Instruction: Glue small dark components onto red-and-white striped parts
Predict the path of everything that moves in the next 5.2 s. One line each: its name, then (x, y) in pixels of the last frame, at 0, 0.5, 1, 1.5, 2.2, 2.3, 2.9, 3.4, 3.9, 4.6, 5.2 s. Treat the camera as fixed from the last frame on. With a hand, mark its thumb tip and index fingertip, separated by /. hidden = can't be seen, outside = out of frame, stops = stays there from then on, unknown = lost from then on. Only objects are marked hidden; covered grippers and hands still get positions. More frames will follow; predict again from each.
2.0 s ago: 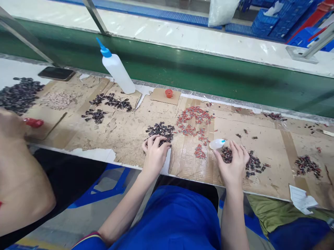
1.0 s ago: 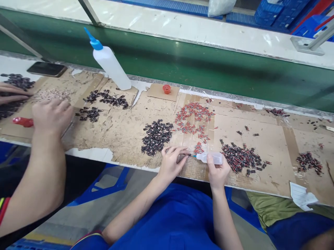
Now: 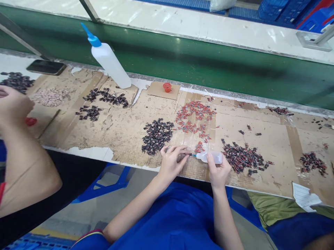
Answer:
small glue bottle with teal tip: (209, 158) (227, 149) (221, 148) stops
small dark component: (188, 154) (189, 154) (194, 153) (200, 153) (189, 154) (192, 157) (193, 160) (193, 160) (194, 159) (192, 162) (195, 165)
red-and-white striped part: hidden hidden hidden hidden (198, 158) (196, 157) (194, 160) (194, 160) (195, 159) (193, 162) (196, 165)
left hand: (186, 155)/(188, 149) (187, 155)/(190, 150) (197, 150)/(199, 151) (198, 152)/(201, 154) (187, 155)/(191, 154) (189, 157)/(194, 156) (189, 160)/(194, 159) (191, 160)/(196, 160) (191, 161)/(194, 159) (191, 162)/(193, 161) (192, 166)/(195, 165)
right hand: (208, 153)/(208, 157) (222, 152)/(231, 154) (219, 158)/(240, 161) (201, 156)/(198, 151) (200, 156)/(201, 154) (198, 158)/(200, 154) (196, 160)/(194, 159) (196, 162)/(193, 159) (197, 160)/(198, 155) (237, 183)/(219, 150) (224, 180)/(219, 151)

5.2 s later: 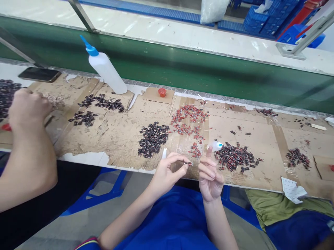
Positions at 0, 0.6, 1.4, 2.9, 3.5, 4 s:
small glue bottle with teal tip: (215, 147) (215, 147) (215, 147) (215, 147) (215, 147) (199, 136)
small dark component: (190, 164) (192, 165) (197, 167) (222, 177) hidden hidden
red-and-white striped part: (191, 164) (193, 165) (198, 167) (223, 177) hidden hidden
left hand: (187, 165)/(190, 164) (189, 166)/(191, 166) (196, 169)/(200, 167) (220, 177)/(221, 180) (175, 149)/(180, 146) (172, 152)/(175, 137)
right hand: (216, 174)/(212, 149) (199, 174)/(211, 153) (202, 169)/(198, 168) (227, 192)/(232, 182) (213, 158)/(225, 145) (200, 150)/(211, 139)

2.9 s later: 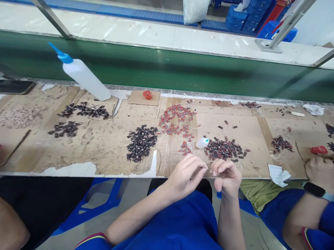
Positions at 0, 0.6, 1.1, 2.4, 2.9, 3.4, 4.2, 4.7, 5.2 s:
small glue bottle with teal tip: (202, 143) (202, 143) (186, 133) (224, 133) (221, 137) (243, 131) (210, 147) (199, 157) (198, 157)
small dark component: hidden hidden hidden (170, 142) (167, 146) (168, 154) (177, 156) stops
left hand: (206, 170)/(208, 173) (164, 149)/(169, 146) (161, 152)/(163, 138) (170, 143)/(171, 145) (167, 146)/(167, 148) (168, 155)/(169, 154) (177, 159)/(179, 155) (175, 158)/(178, 152) (176, 158)/(177, 151)
right hand: (212, 183)/(218, 173) (202, 153)/(212, 139) (189, 147)/(199, 135) (229, 130)/(222, 131) (229, 133)/(219, 134) (252, 128)/(241, 128) (217, 143)/(213, 145) (200, 155)/(197, 157) (243, 139)/(239, 137)

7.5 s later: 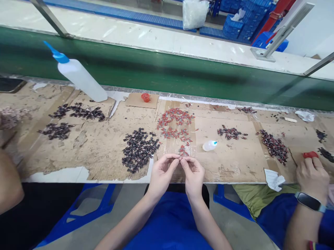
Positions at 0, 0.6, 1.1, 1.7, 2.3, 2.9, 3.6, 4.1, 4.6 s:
small glue bottle with teal tip: (210, 146) (210, 146) (210, 146) (210, 146) (210, 146) (210, 146) (212, 152) (211, 158) (198, 163)
small dark component: (179, 159) (177, 163) (179, 161) (179, 163) (179, 164) (206, 159) (237, 153) stops
red-and-white striped part: (181, 158) (185, 161) (181, 160) (180, 162) (180, 164) (207, 159) (237, 153) stops
left hand: (179, 160)/(180, 158) (174, 161)/(178, 162) (175, 162)/(181, 161) (175, 163)/(179, 163) (177, 165)/(180, 165) (149, 157)/(159, 156) (145, 157)/(153, 157) (172, 163)/(177, 164) (174, 162)/(177, 160)
right hand: (181, 159)/(181, 160) (184, 163)/(184, 158) (181, 163)/(179, 159) (179, 166)/(175, 162) (180, 165)/(179, 161) (223, 153)/(231, 147) (205, 153)/(206, 152) (210, 156)/(210, 156) (195, 158)/(195, 160)

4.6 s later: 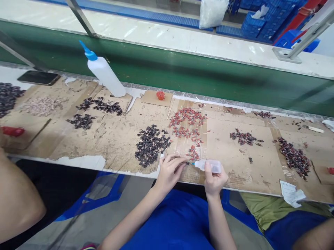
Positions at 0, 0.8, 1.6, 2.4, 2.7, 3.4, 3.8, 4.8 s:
small glue bottle with teal tip: (209, 166) (206, 164) (220, 156) (215, 150) (215, 150) (215, 150) (215, 150) (218, 155)
small dark component: (187, 163) (187, 162) (187, 162) (193, 162) (187, 162) (190, 164) (191, 166) (261, 166)
red-and-white striped part: hidden hidden hidden hidden (194, 159) (192, 162) (192, 165) (261, 166)
left hand: (184, 163)/(187, 160) (184, 162)/(186, 162) (185, 162)/(186, 161) (190, 162)/(193, 163) (185, 162)/(188, 161) (188, 164)/(192, 165) (190, 167)/(192, 166) (181, 160)/(183, 162)
right hand: (206, 161)/(205, 163) (205, 159)/(203, 161) (216, 158)/(223, 159) (194, 164)/(193, 162) (194, 163)/(194, 159) (193, 166)/(190, 163) (192, 169)/(190, 167) (211, 156)/(214, 150)

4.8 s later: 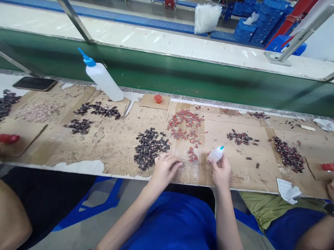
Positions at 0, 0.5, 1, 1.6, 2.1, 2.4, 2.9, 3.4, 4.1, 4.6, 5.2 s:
small glue bottle with teal tip: (216, 155) (215, 162) (203, 162) (202, 161) (218, 157) (223, 152) (225, 158) stops
small dark component: hidden (185, 162) (185, 162) (184, 161) (183, 161) (184, 162) (184, 162) (186, 162) (188, 164) (190, 163) (191, 165)
red-and-white striped part: hidden hidden hidden hidden hidden hidden hidden (197, 159) (190, 162) (192, 162) (192, 164)
left hand: (180, 161)/(182, 164) (181, 164)/(184, 162) (181, 163)/(184, 162) (182, 163)/(184, 162) (182, 162)/(184, 161) (171, 144)/(174, 144) (180, 144)/(181, 147) (191, 164)/(191, 160) (186, 164)/(189, 164) (189, 166)/(190, 161) (190, 168)/(188, 160)
right hand: (209, 156)/(212, 150) (212, 160)/(211, 159) (198, 159)/(198, 160) (199, 158)/(198, 160) (216, 156)/(217, 157) (216, 154)/(231, 156) (209, 167)/(220, 167) (200, 161)/(197, 159) (190, 163)/(189, 163) (192, 165)/(190, 163) (193, 168)/(191, 166)

